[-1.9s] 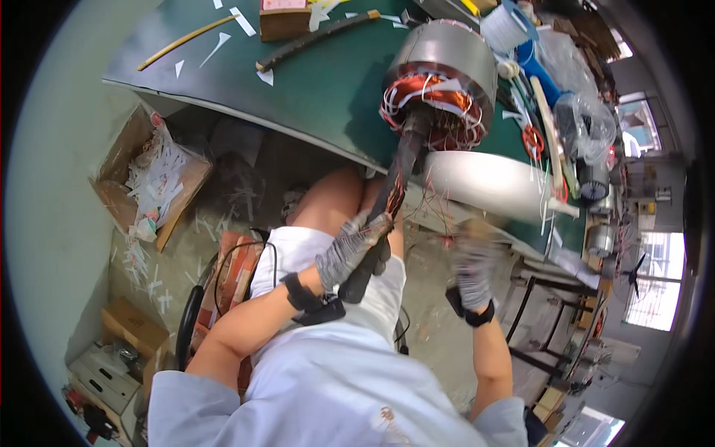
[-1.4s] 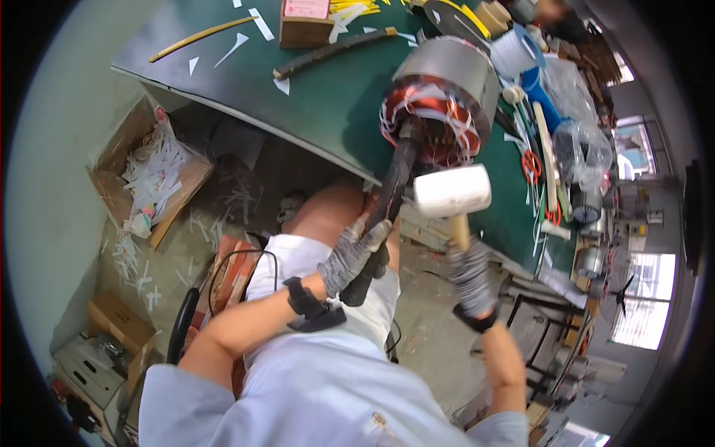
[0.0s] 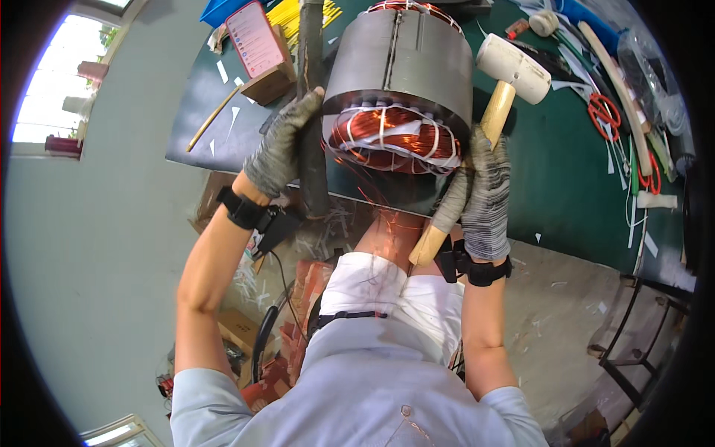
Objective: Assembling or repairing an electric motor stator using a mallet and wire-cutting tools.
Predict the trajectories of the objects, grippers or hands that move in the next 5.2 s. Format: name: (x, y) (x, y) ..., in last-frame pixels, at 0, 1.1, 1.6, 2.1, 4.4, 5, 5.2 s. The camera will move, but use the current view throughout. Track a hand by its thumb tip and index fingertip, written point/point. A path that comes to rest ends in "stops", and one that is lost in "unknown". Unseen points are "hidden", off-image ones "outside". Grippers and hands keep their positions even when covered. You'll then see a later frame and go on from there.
motor stator with copper windings: (399, 87) (545, 128) stops
white mallet with wooden handle: (499, 106) (631, 134) (573, 244) (587, 271) (648, 226) hidden (536, 213)
thick black wrapped bar: (312, 106) (496, 245) (509, 248) (499, 248) (489, 238) (480, 231) (473, 231)
left hand: (307, 99)/(321, 90) (499, 302)/(493, 297) (495, 276)/(500, 297) (484, 270)/(488, 289) (435, 270)/(444, 286) (429, 266)/(436, 277) (424, 270)/(430, 272)
right hand: (481, 139)/(470, 128) (624, 200)/(625, 170) (584, 294)/(598, 281) (578, 302)/(585, 296) (604, 285)/(609, 264) (634, 330)/(637, 298) (549, 284)/(564, 259)

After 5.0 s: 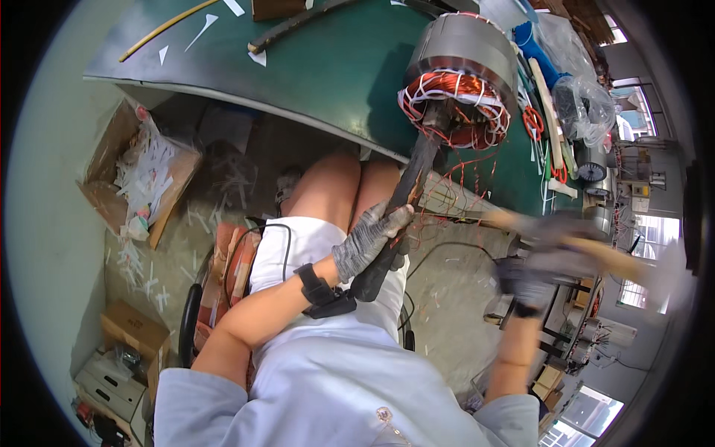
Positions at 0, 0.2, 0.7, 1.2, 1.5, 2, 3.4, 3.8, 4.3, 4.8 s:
motor stator with copper windings: (460, 78) (460, 78) (460, 78) (460, 78) (377, 32) (352, 27) outside (362, 70) (358, 63) (348, 47)
white mallet with wooden handle: (620, 264) (486, 177) (586, 131) (643, 190) (507, 139) (579, 128) (508, 78) (514, 94) stops
thick black wrapped bar: (402, 201) (396, 201) (389, 192) (371, 189) (361, 172) (334, 172) hidden (521, 144) stops
dark round turntable plate: hidden outside outside outside outside outside outside outside (480, 52) (449, 114)
left hand: (413, 209)/(411, 222) (409, 212)/(406, 218) (392, 192)/(392, 209) (367, 184)/(368, 195) (349, 193)/(353, 180) (316, 171)/(324, 182) (419, 4)/outside (279, 74)/(316, 119) (296, 56)/(311, 86) (300, 86)/(272, 87)
right hand: (572, 250)/(568, 231) (497, 229)/(504, 213) (544, 208)/(560, 185) (589, 214)/(567, 184) (585, 197)/(564, 171) (512, 182)/(494, 161) (503, 87)/(509, 76) (438, 29)/(430, 37) (488, 105)/(480, 111) (459, 150)/(474, 141)

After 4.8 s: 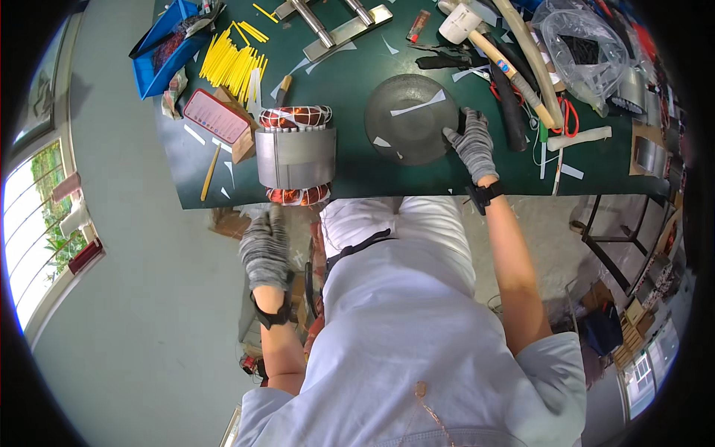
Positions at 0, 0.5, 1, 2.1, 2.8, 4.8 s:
motor stator with copper windings: (296, 156) (296, 156) (296, 156) (296, 159) (376, 120) (386, 145)
dark round turntable plate: (412, 118) (394, 127) stops
left hand: (287, 217)/(280, 212) (381, 143)/(371, 112) (381, 161)/(394, 123) (285, 191)/(287, 174) (406, 153)/(383, 129) (221, 84)/(265, 78)
right hand: (446, 131)/(464, 111) (428, 130)/(442, 115) (429, 126)/(441, 112) (280, 129)/(299, 119) (416, 162)/(411, 159) (567, 85)/(514, 62)

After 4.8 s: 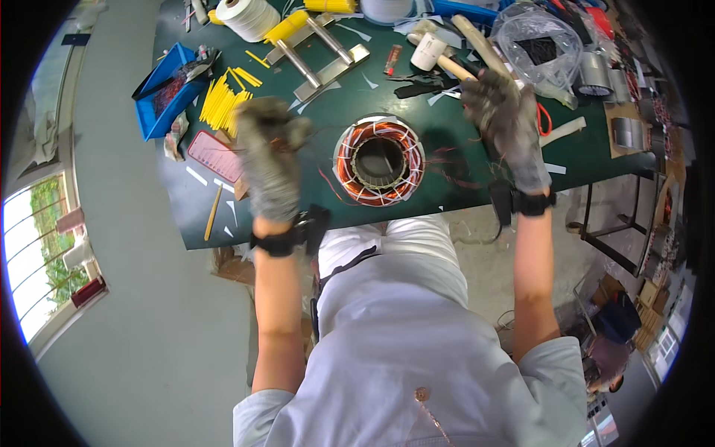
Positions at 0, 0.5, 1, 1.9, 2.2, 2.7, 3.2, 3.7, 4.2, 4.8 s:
motor stator with copper windings: (379, 160) (395, 154) (389, 158) (399, 152) (385, 160) stops
small black-handled snips: (416, 79) (413, 92) (448, 126) (442, 135) (421, 151) (429, 152) (425, 157) (427, 140) (429, 144) (430, 147)
left hand: (237, 112)/(272, 108) (359, 156)/(368, 134) (359, 133)/(365, 123) (372, 140)/(377, 129) (355, 149)/(363, 135) (357, 146)/(365, 133) (359, 148)/(366, 130) (352, 149)/(353, 132) (354, 150)/(367, 130) (350, 151)/(358, 129)
right hand: (527, 83)/(480, 75) (414, 95)/(421, 86) (455, 156)/(454, 137) (453, 146)/(446, 132) (431, 169)/(431, 158) (434, 173)/(437, 156) (431, 172)/(435, 159) (433, 153)/(433, 133) (430, 159)/(429, 139) (430, 162)/(428, 144)

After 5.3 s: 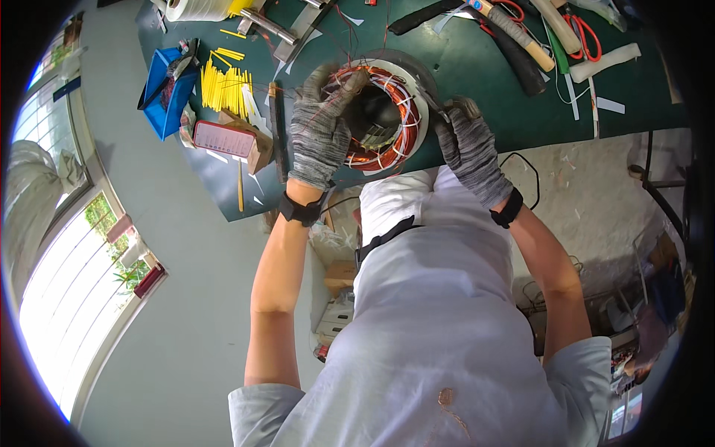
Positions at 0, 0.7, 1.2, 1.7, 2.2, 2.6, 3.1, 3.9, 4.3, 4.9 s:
motor stator with copper windings: (374, 116) (373, 112) (377, 112) (370, 108) (377, 108) (375, 103) (367, 106) (364, 105) (370, 103) (365, 109)
small black-handled snips: (438, 110) (447, 115) (435, 116) (452, 105) (438, 118) (433, 117) (440, 124) (451, 70) (471, 44) (471, 44)
left hand: (334, 113)/(369, 78) (335, 117)/(337, 74) (337, 108)/(354, 64) (341, 120)/(330, 78) (345, 109)/(362, 70) (348, 106)/(361, 69) (352, 106)/(367, 70) (256, 264)/(252, 252) (427, 152)/(358, 70) (318, 82)/(338, 73)
right hand: (437, 125)/(446, 110) (447, 133)/(456, 115) (434, 135)/(445, 118) (444, 129)/(456, 107) (438, 139)/(448, 123) (433, 141)/(440, 126) (437, 147)/(447, 126) (446, 104)/(442, 76) (408, 105)/(419, 62) (588, 51)/(591, 37)

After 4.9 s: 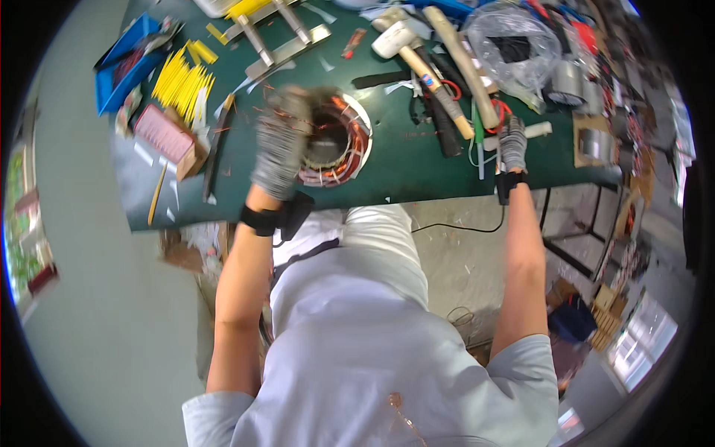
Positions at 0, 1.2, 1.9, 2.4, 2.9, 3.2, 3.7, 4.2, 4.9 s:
motor stator with copper windings: (326, 137) (329, 129) (345, 129) (358, 123) (336, 130) (333, 127) (323, 134) (324, 134) (333, 135)
red-handled scissors: (445, 89) (471, 199) (351, 213) (424, 225) (455, 175) (435, 181) (388, 186) (387, 167) (453, 109)
left hand: (307, 100)/(319, 100) (331, 155)/(296, 130) (296, 171)/(317, 180) (255, 114)/(269, 117) (368, 183)/(336, 144) (343, 160)/(337, 151) (352, 192)/(341, 157) (246, 216)/(248, 207) (305, 86)/(319, 80)
right hand: (503, 126)/(509, 116) (480, 197)/(465, 178) (354, 208)/(356, 198) (435, 233)/(422, 209) (454, 178)/(445, 161) (431, 186)/(422, 169) (375, 191)/(387, 169) (373, 163)/(383, 145) (389, 129)/(393, 104)

